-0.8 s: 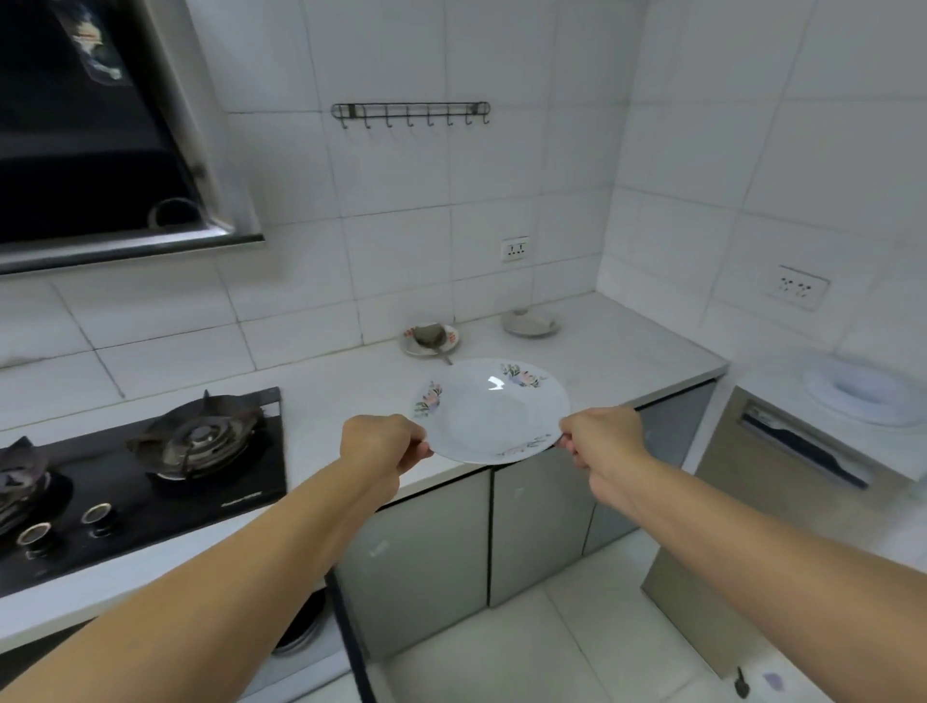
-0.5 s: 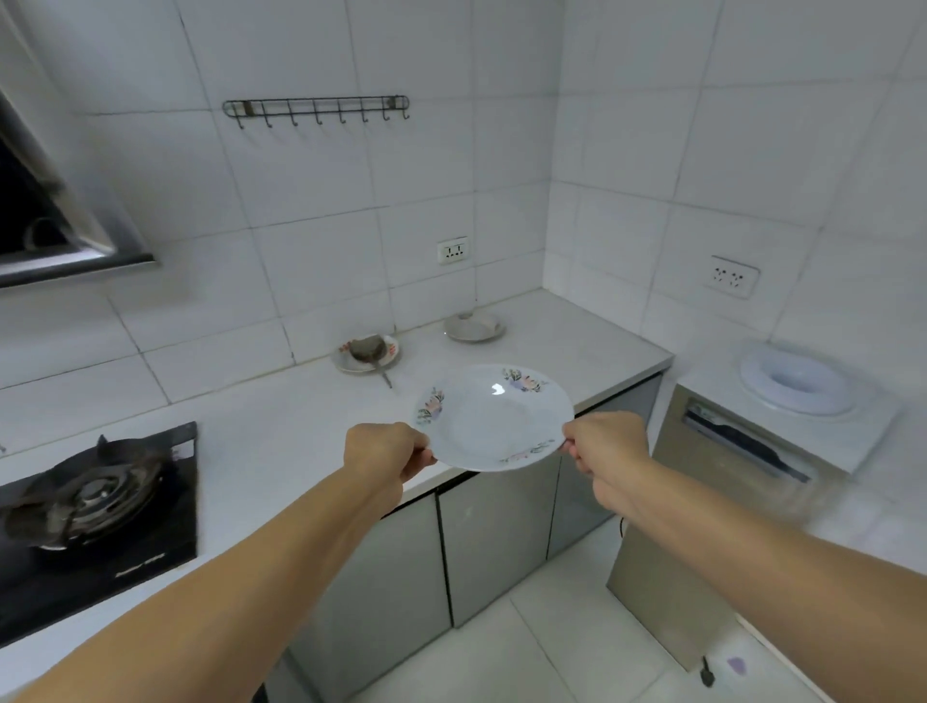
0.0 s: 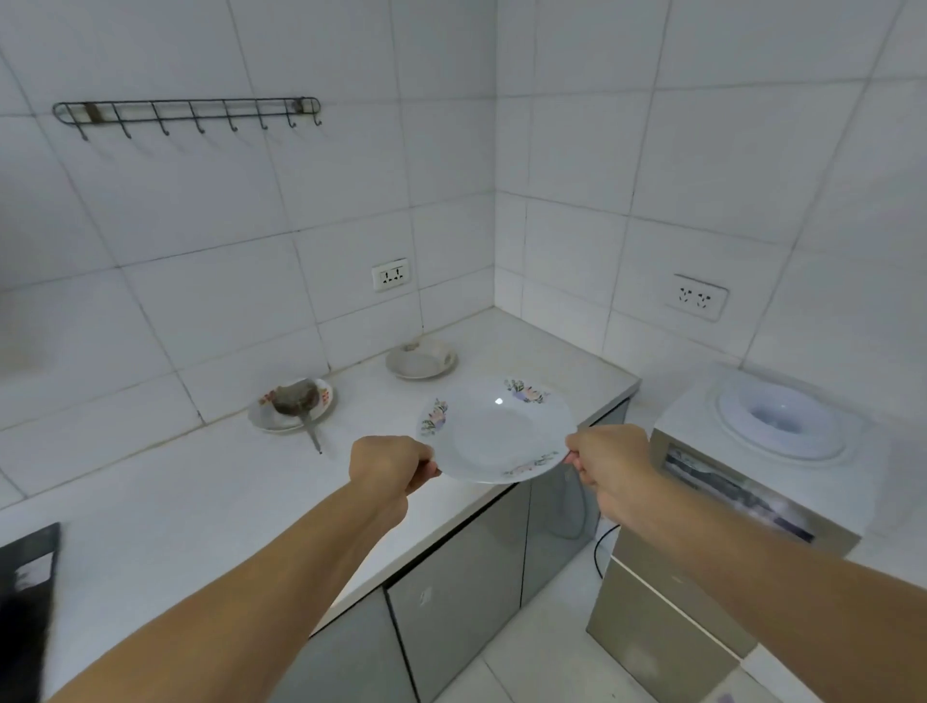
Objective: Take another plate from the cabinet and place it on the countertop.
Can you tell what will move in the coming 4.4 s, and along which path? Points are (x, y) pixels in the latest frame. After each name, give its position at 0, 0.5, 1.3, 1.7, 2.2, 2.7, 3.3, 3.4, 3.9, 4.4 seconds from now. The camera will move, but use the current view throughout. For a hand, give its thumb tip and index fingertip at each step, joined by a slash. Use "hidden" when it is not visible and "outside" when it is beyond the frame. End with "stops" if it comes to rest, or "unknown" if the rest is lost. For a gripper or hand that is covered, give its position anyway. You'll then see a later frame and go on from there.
white plate with floral rim: (497, 429) (494, 348) (429, 340) (422, 343) stops
left hand: (427, 458)/(426, 454) (451, 375)/(453, 369) (400, 365)/(403, 357) (398, 366)/(401, 358) (397, 365)/(399, 357) (395, 362)/(399, 353) (392, 364)/(395, 358) (392, 365)/(395, 359) (396, 368)/(396, 365) (399, 346)/(394, 349)
right hand: (572, 449)/(565, 451) (544, 360)/(539, 359) (466, 347)/(467, 353) (458, 347)/(458, 351) (455, 350)/(455, 353) (455, 350)/(453, 353) (452, 351)/(450, 348) (452, 351)/(450, 347) (452, 347)/(450, 347) (445, 330)/(451, 334)

